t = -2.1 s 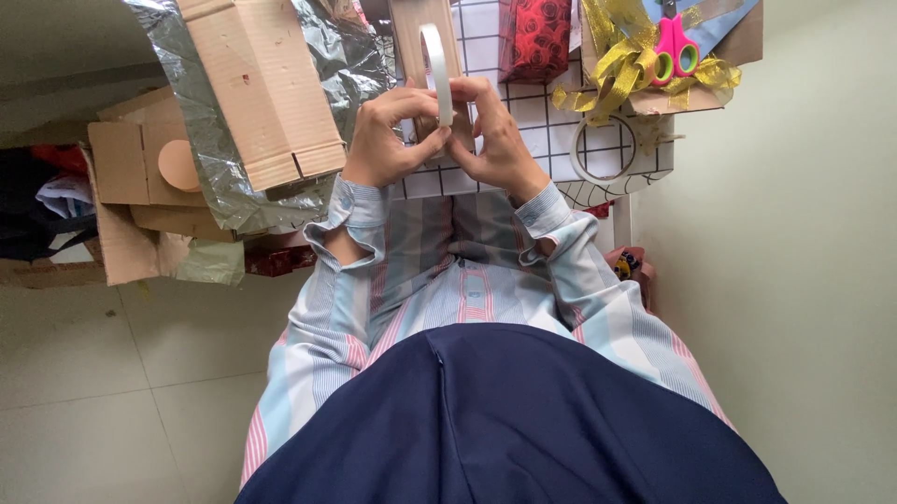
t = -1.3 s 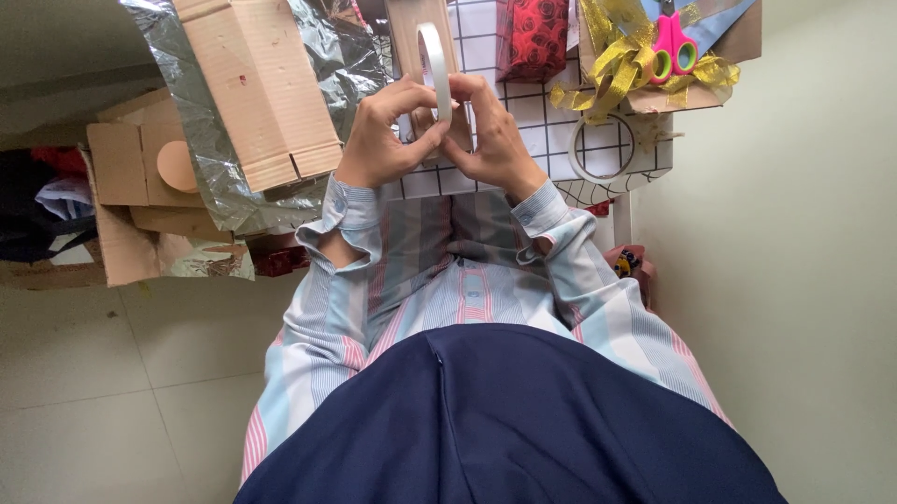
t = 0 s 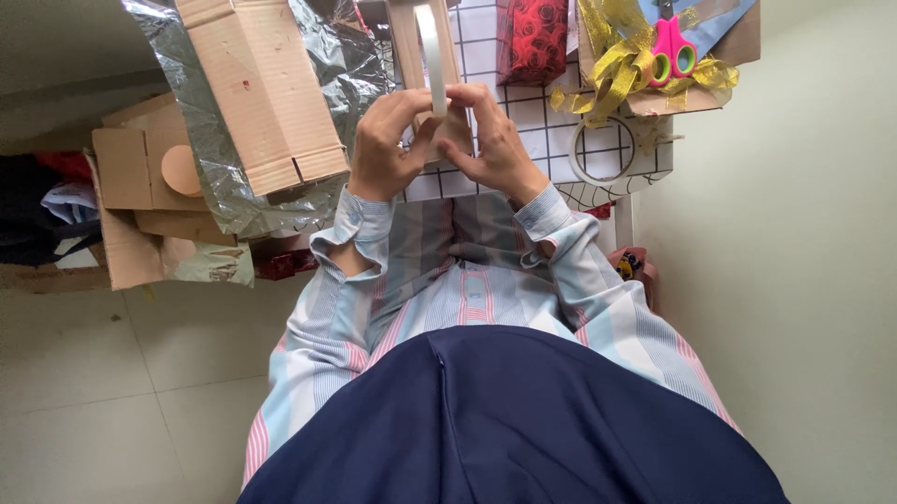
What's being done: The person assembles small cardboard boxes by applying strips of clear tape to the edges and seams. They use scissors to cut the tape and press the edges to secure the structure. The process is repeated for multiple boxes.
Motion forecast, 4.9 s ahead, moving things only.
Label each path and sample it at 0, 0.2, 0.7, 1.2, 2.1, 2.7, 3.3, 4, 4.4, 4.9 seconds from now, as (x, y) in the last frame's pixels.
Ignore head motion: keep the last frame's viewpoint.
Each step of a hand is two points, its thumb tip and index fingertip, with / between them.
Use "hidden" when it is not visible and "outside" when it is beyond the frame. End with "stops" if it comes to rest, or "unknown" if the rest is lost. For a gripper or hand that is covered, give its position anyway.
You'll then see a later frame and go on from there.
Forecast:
left hand: (438, 115)/(445, 103) (436, 104)/(439, 94) (438, 103)/(438, 99) (438, 102)/(434, 106) (443, 109)/(446, 100) (439, 104)/(440, 94) (442, 102)/(437, 96) (441, 95)/(440, 83) (440, 96)/(439, 81) (443, 99)/(441, 93)
right hand: (439, 139)/(448, 92) (437, 148)/(450, 94) (452, 156)/(440, 150) (451, 134)/(435, 125) (458, 136)/(439, 131) (458, 139)/(437, 133) (456, 132)/(434, 132) (458, 134)/(438, 130) (457, 138)/(437, 133) (528, 109)/(526, 74)

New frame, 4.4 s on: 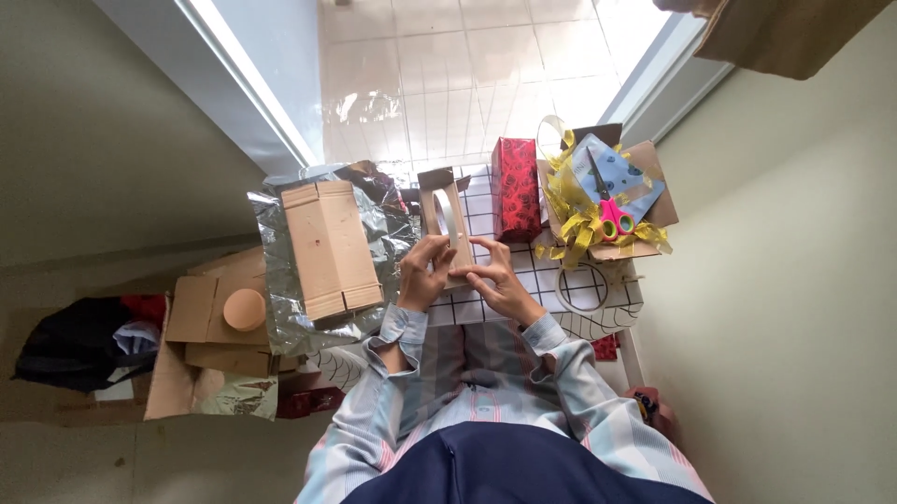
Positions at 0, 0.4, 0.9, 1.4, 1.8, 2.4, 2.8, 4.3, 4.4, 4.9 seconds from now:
pink-handled scissors: (607, 202) (607, 202) (608, 206) (603, 201) (622, 193) (548, 237) (514, 288) (490, 265) stops
right hand: (468, 278)/(453, 275) (516, 256)/(512, 235) (614, 242)/(618, 209) (601, 223)/(614, 191) (615, 214)/(638, 181) (554, 272)/(540, 224) (538, 316)/(516, 286) (521, 273)/(492, 264) stops

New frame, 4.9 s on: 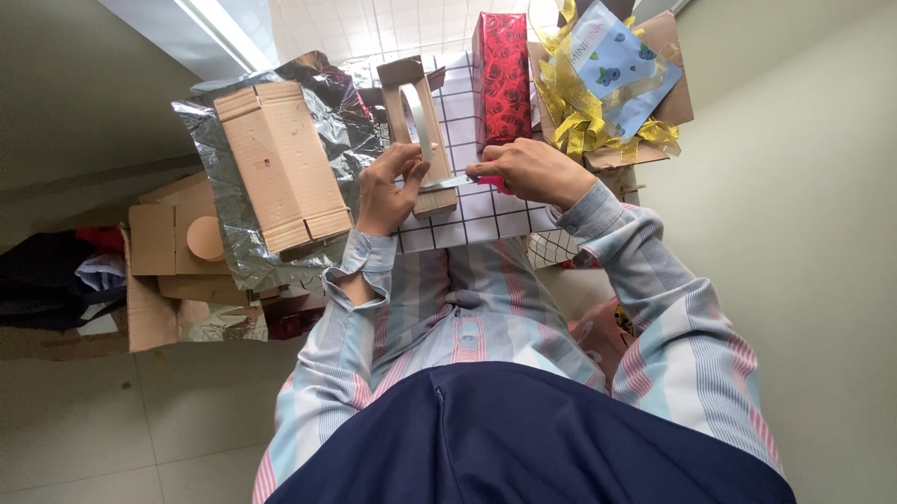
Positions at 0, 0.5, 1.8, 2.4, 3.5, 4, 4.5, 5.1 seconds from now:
roll of clear tape: (415, 122) (409, 115) (621, 63) (602, 73) stops
pink-handled scissors: (471, 178) (470, 178) (655, 103) (636, 99) stops
left hand: (430, 162)/(428, 148) (420, 154)/(420, 137) (622, 103)/(631, 90) (610, 112)/(612, 101) (441, 205)/(391, 151) (433, 186)/(395, 150) (419, 202)/(390, 169) (427, 198)/(407, 162)
right hand: (510, 181)/(474, 177) (508, 173)/(470, 175) (640, 139)/(658, 100) (624, 126)/(640, 110) (447, 194)/(454, 133) (432, 181)/(445, 138) (454, 188)/(458, 147) (440, 194)/(447, 142)

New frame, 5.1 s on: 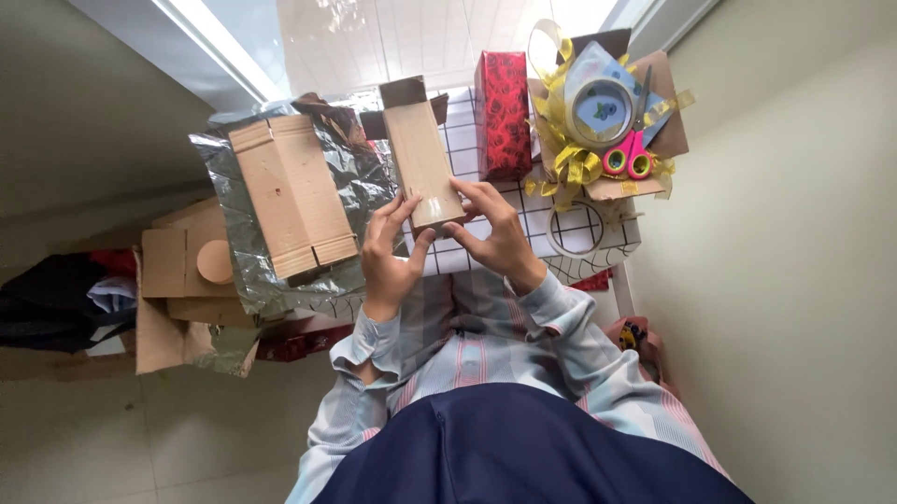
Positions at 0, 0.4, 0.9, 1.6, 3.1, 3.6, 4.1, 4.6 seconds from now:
narrow cardboard box with open flaps: (422, 158) (423, 130) (436, 211) stops
left hand: (433, 231)/(415, 196) (423, 217)/(421, 184) (421, 217)/(413, 181) (417, 192)/(411, 177) (418, 199)/(425, 184) (420, 213)/(431, 201) (426, 218)/(421, 188) (575, 227)/(560, 165)
right hand: (446, 227)/(453, 178) (445, 212)/(443, 175) (449, 187)/(435, 178) (447, 181)/(434, 160) (434, 236)/(429, 200) (436, 240)/(431, 206) (435, 242)/(429, 193) (577, 226)/(592, 167)

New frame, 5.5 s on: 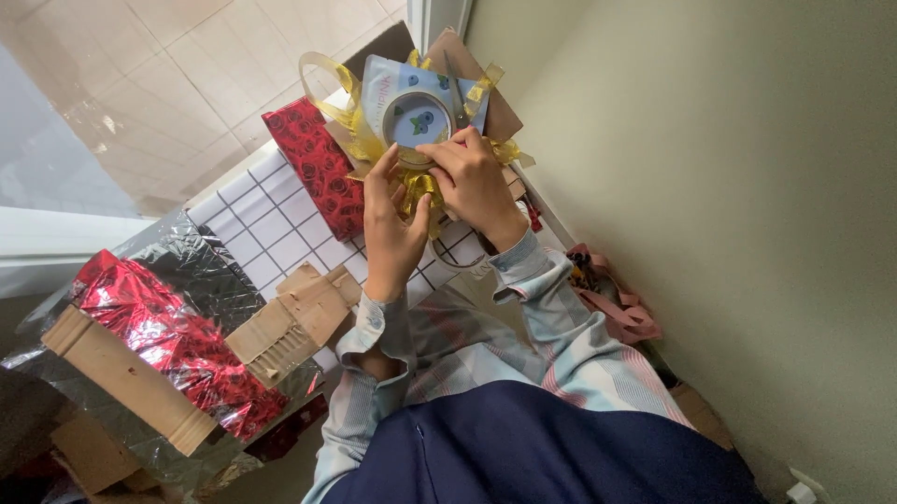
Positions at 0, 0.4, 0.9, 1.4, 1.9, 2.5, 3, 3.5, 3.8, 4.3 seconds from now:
roll of clear tape: (416, 126) (413, 143) (406, 393) outside outside (314, 503) (312, 486) (320, 479) (320, 475) (311, 467)
left hand: (427, 196)/(394, 145) (423, 192)/(396, 150) (385, 402)/(373, 382) outside outside (306, 501)/(295, 503) (318, 502)/(291, 486) (303, 466)/(304, 476) (279, 466)/(283, 470) (279, 455)/(284, 463)
right hand: (432, 170)/(420, 152) (429, 175)/(418, 164) (449, 378)/(422, 373) outside outside (320, 476)/(315, 495) (304, 452)/(304, 464) (314, 447)/(304, 453) (319, 482)/(271, 428) (317, 454)/(305, 481)

